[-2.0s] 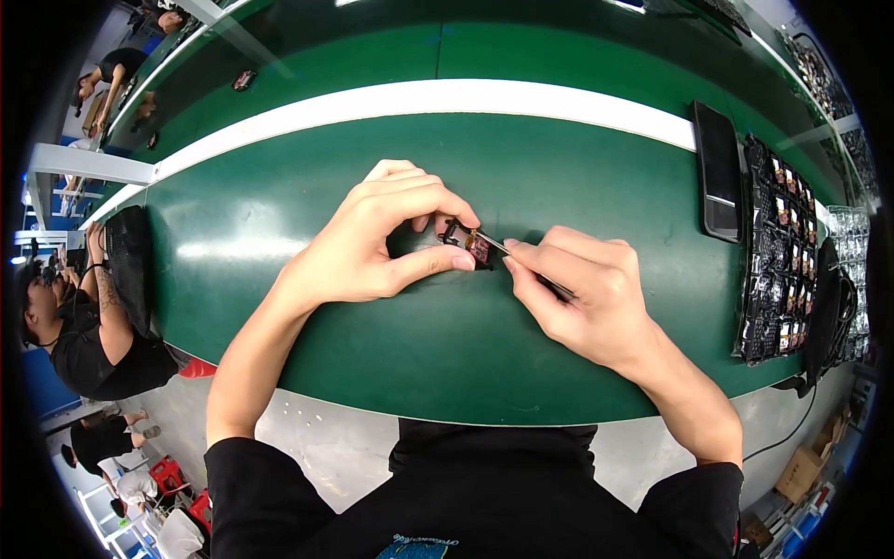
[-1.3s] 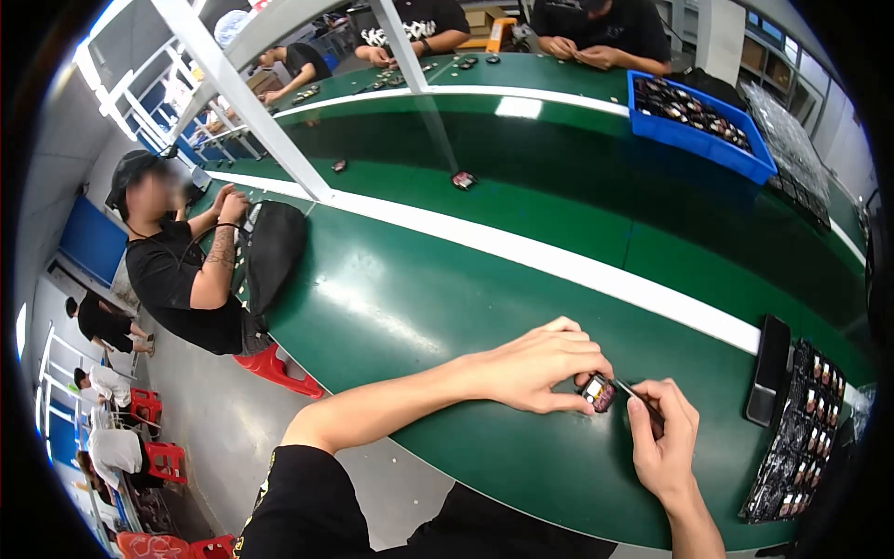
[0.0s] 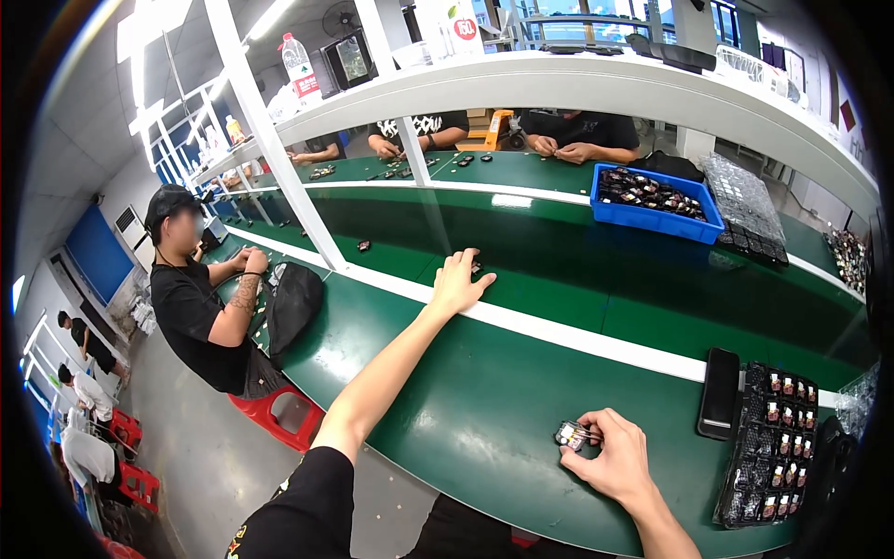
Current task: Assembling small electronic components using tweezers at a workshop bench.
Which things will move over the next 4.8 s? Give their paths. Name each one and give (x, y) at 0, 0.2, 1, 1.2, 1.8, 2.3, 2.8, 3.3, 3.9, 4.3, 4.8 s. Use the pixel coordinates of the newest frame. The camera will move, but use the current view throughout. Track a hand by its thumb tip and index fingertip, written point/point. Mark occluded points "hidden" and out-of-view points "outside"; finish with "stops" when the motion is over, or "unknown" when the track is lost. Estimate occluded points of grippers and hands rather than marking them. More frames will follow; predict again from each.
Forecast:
metal tweezers: (592, 437) (592, 441) (606, 439) (603, 441) (747, 433) (792, 446) (622, 401) (612, 404) (615, 408) (596, 408) (590, 415)
small black module with red circuit board: (573, 436) (573, 435) (578, 438) (580, 435) (737, 420) (784, 443) (757, 438) hidden hidden hidden hidden
small black module with red circuit board: (475, 267) (480, 267) (534, 349) (540, 358) (563, 359) (555, 359) (536, 361) (546, 377) (550, 398) (552, 390) (562, 394)
left hand: (491, 276)/(478, 252) (489, 274)/(480, 256) (551, 364)/(561, 340) (554, 376)/(569, 356) (538, 371)/(553, 350) (539, 379)/(545, 343) (547, 383)/(551, 358) (551, 403)/(563, 371) (558, 427)/(569, 398) (543, 423)/(560, 393) (544, 425)/(563, 393)
right hand: (567, 451)/(584, 428) (568, 452)/(583, 430) (581, 453)/(601, 431) (582, 451)/(599, 429) (725, 434)/(745, 417) (772, 439)/(792, 435) (612, 400)/(613, 397) (602, 403)/(600, 398) (609, 409)/(608, 407) (587, 409)/(588, 404) (587, 416)/(585, 413)

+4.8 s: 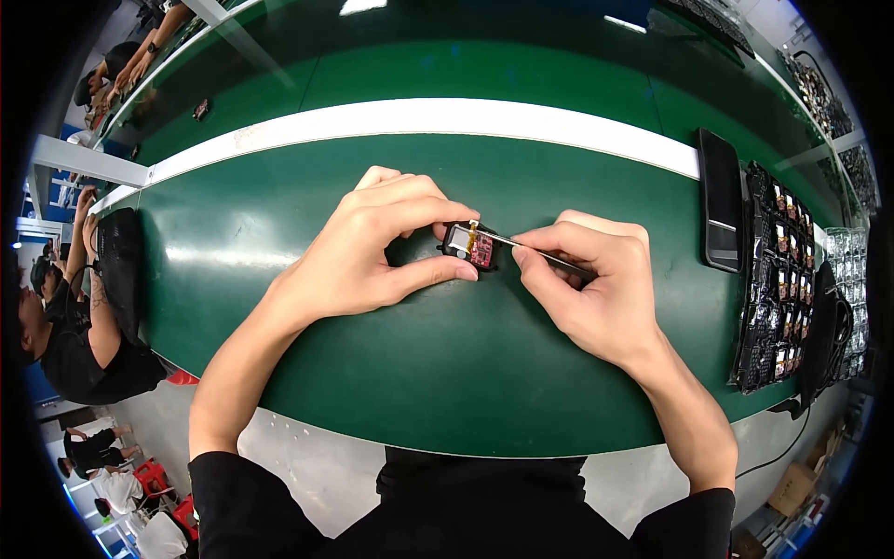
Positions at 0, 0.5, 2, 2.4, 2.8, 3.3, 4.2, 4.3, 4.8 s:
metal tweezers: (534, 253) (533, 246) (533, 257) (534, 260) (532, 262) (539, 255) (507, 267) (526, 264) (785, 332)
small black module with red circuit board: (471, 246) (471, 242) (462, 257) (463, 259) (463, 258) (463, 257) (497, 296) (527, 298) (784, 335)
small black module with red circuit board: (200, 108) (200, 108) (200, 108) (200, 108) (200, 108) (200, 108) (200, 108) (200, 108) (276, 77)
left hand: (458, 283)/(474, 222) (450, 276)/(470, 216) (438, 287)/(462, 228) (446, 290)/(459, 236) (445, 289)/(456, 235) (440, 287)/(461, 231) (415, 235)/(443, 179) (375, 168)/(379, 133) (285, 77)/(274, 58)
right hand: (528, 255)/(523, 251) (523, 246)/(516, 236) (523, 260)/(510, 246) (521, 263)/(511, 248) (521, 263)/(508, 249) (532, 261)/(529, 256) (489, 305)/(505, 254) (505, 308)/(523, 253) (765, 331)/(786, 324)

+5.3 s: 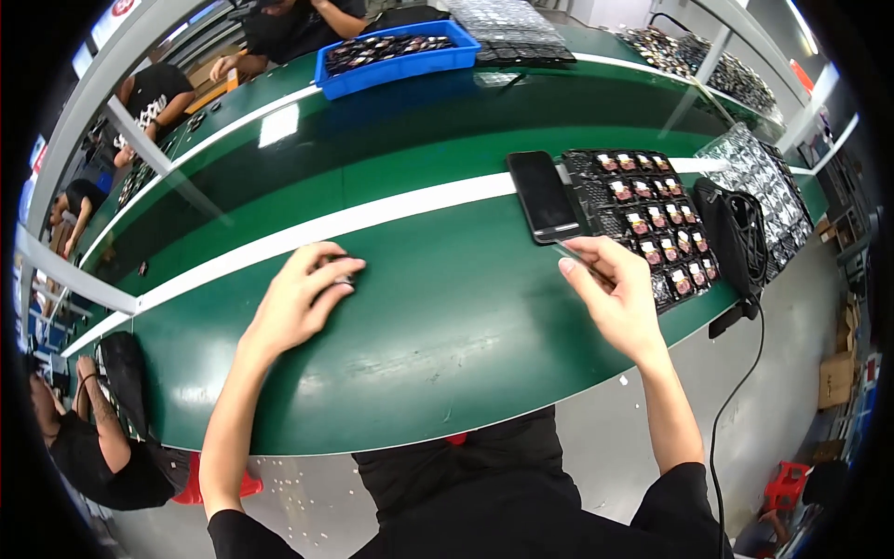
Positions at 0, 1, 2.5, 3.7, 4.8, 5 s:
metal tweezers: (584, 263) (418, 301) stops
small black module with red circuit board: (339, 274) (356, 304) (364, 303) (361, 301) (353, 307) (352, 307)
left hand: (343, 290)/(357, 266) (376, 341)/(374, 297) (363, 334)/(366, 295) (364, 330)/(365, 295) (359, 338)/(364, 297) (360, 339)/(366, 298)
right hand: (563, 265)/(567, 246) (411, 305)/(403, 297) stops

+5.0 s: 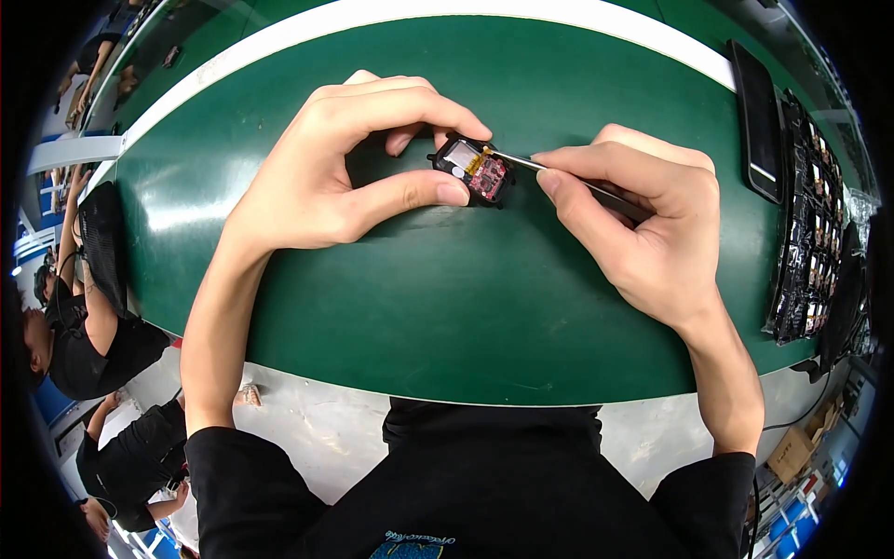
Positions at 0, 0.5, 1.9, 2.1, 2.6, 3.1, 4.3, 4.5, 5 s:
metal tweezers: (567, 182) (568, 186) (562, 199) (552, 202) (548, 217) (798, 325) (582, 116) (574, 123) (585, 162)
small black module with red circuit board: (472, 169) (474, 178) (504, 182) (511, 191) (520, 211) (791, 306) hidden hidden hidden
small black module with red circuit board: (170, 56) (170, 56) (170, 56) (170, 56) (170, 56) (224, 21) (506, 142) (482, 130) (485, 139)
left hand: (442, 209)/(474, 137) (451, 217)/(479, 149) (491, 227)/(507, 146) (480, 232)/(501, 144) (372, 83)/(378, 47) (242, 13)/(225, 0) (463, 193)/(505, 90) (459, 198)/(496, 112) (466, 218)/(494, 135)
right hand: (558, 179)/(541, 161) (554, 184)/(541, 165) (533, 221)/(538, 165) (514, 229)/(526, 161) (525, 250)/(557, 183) (779, 313)/(800, 312) (573, 118)/(551, 105) (572, 136)/(555, 120) (573, 158)/(563, 141)

